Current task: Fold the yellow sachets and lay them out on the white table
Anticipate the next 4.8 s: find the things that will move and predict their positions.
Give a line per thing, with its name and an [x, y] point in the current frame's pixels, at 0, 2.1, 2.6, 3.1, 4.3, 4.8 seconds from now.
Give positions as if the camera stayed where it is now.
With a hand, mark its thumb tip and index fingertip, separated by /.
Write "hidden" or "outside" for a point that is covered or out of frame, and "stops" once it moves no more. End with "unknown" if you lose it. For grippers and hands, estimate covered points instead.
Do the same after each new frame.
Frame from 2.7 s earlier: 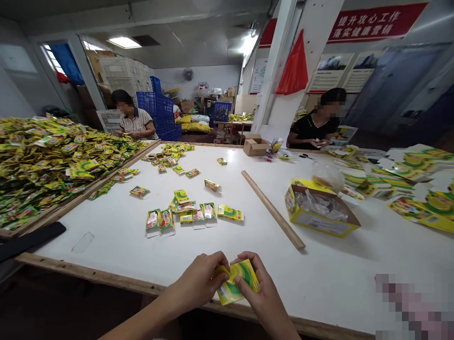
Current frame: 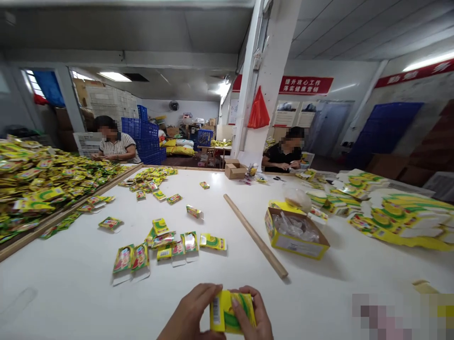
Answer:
yellow-green sachet box: [213, 243] [221, 258] [215, 285] [198, 326] [196, 333] hidden
left hand: [220, 339]/[224, 287] [215, 270]/[215, 243] [219, 301]/[220, 278] [202, 330]/[195, 289] [200, 303]/[203, 306] [177, 262]/[181, 250]

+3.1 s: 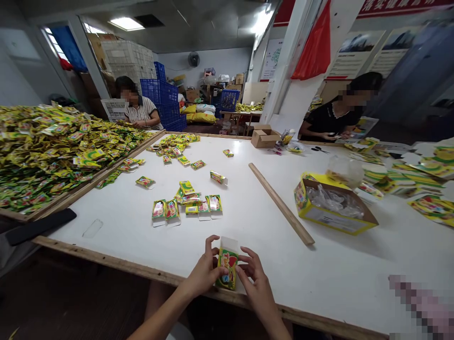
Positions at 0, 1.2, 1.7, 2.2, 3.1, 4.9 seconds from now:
yellow-green sachet box: [215, 204] [215, 204] [215, 204] [229, 213] [238, 267] hidden
left hand: [229, 269]/[222, 240] [228, 251]/[230, 253] [205, 217]/[208, 209] [228, 214]/[231, 213] [234, 270]/[236, 249] [206, 218]/[206, 212]
right hand: [238, 264]/[241, 249] [232, 252]/[231, 253] unknown

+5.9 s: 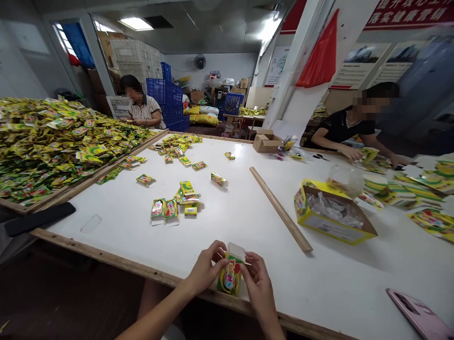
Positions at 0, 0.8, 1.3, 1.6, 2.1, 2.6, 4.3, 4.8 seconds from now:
yellow-green sachet box: [171, 210] [171, 210] [171, 210] [171, 210] [171, 210] [196, 227] [220, 271] hidden
left hand: [228, 259]/[227, 252] [225, 259]/[227, 252] [228, 254]/[229, 254] [228, 254]/[229, 255] [182, 225]/[190, 212] [195, 221]/[198, 223] [219, 250]/[220, 251] [174, 218]/[167, 211]
right hand: [241, 262]/[244, 254] [237, 256]/[236, 250] [235, 255]/[234, 254] [235, 256]/[233, 257] unknown

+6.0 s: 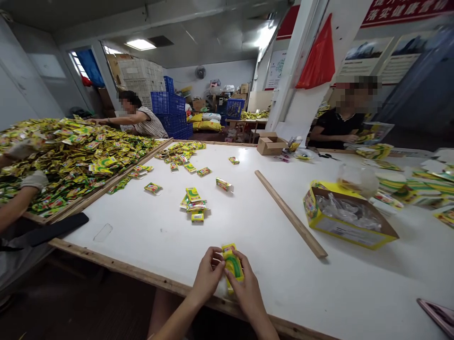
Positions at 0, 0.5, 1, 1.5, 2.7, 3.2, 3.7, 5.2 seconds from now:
yellow-green sachet box: [232, 265] [233, 274] [231, 276] [229, 278] [257, 280] hidden hidden hidden
yellow-green sachet box: [196, 205] [196, 205] [196, 205] [196, 205] [196, 205] [198, 202] [216, 235] [215, 275]
yellow-green sachet box: [197, 216] [197, 216] [197, 216] [197, 216] [197, 216] [199, 214] [229, 237] [251, 271]
left hand: [226, 260]/[223, 253] [232, 259]/[224, 249] [228, 264]/[229, 255] [227, 265]/[229, 259] [225, 253]/[226, 244] [198, 211]/[198, 201] [220, 241]/[213, 226] [219, 258]/[220, 258]
right hand: [229, 267]/[232, 251] [243, 267]/[245, 258] [238, 266]/[236, 261] [237, 263]/[235, 258] [272, 280]/[278, 270] unknown

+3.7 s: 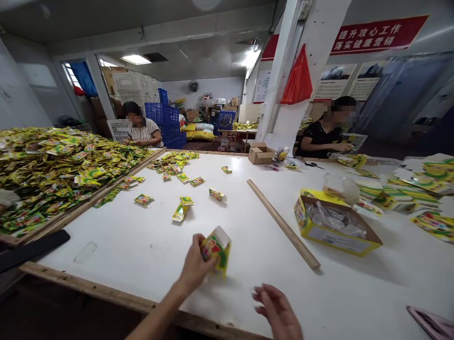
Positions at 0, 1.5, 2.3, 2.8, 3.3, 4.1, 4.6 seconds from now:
yellow-green sachet box: [209, 249] [207, 295] [207, 299] hidden hidden hidden hidden
yellow-green sachet box: [222, 251] [244, 289] [244, 289] [244, 289] [250, 299] [222, 298] [221, 302]
left hand: [213, 255]/[206, 240] [212, 275]/[213, 276] [209, 282]/[211, 282] [215, 277]/[218, 268] [254, 298]/[249, 282] [224, 280]/[222, 274] [224, 283]/[226, 283]
right hand: [256, 289]/[257, 282] [215, 276]/[212, 275] [216, 286]/[214, 284] unknown

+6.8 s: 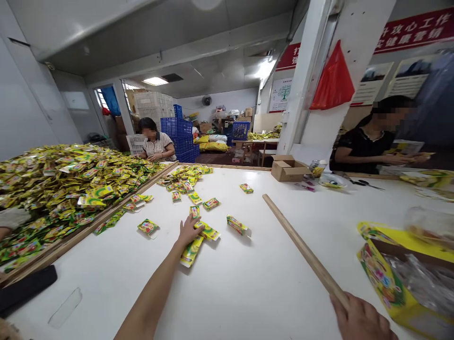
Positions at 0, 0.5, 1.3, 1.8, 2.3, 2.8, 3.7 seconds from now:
yellow-green sachet box: [207, 231] [229, 265] stops
yellow-green sachet box: [192, 250] [201, 279] [201, 286] [201, 286] [198, 289] stops
yellow-green sachet box: [195, 212] [220, 232] [219, 235] stops
yellow-green sachet box: [211, 204] [211, 204] [207, 207] [211, 223] stops
yellow-green sachet box: hidden hidden [196, 213] [199, 233] stops
long wooden stick: [306, 250] [284, 219] [253, 226] [273, 234] [268, 234] [275, 250] [283, 245]
left hand: [203, 224]/[200, 215] [217, 243]/[216, 229] [206, 221]/[202, 212] [198, 255]/[199, 244] [197, 261]/[198, 253] [198, 262]/[199, 255] [182, 256]/[184, 254]
right hand: [337, 296]/[345, 298] [300, 244]/[304, 245] [291, 245]/[285, 241] [315, 267]/[310, 259] [305, 261]/[301, 258] [315, 288]/[311, 279] [324, 286]/[320, 280]

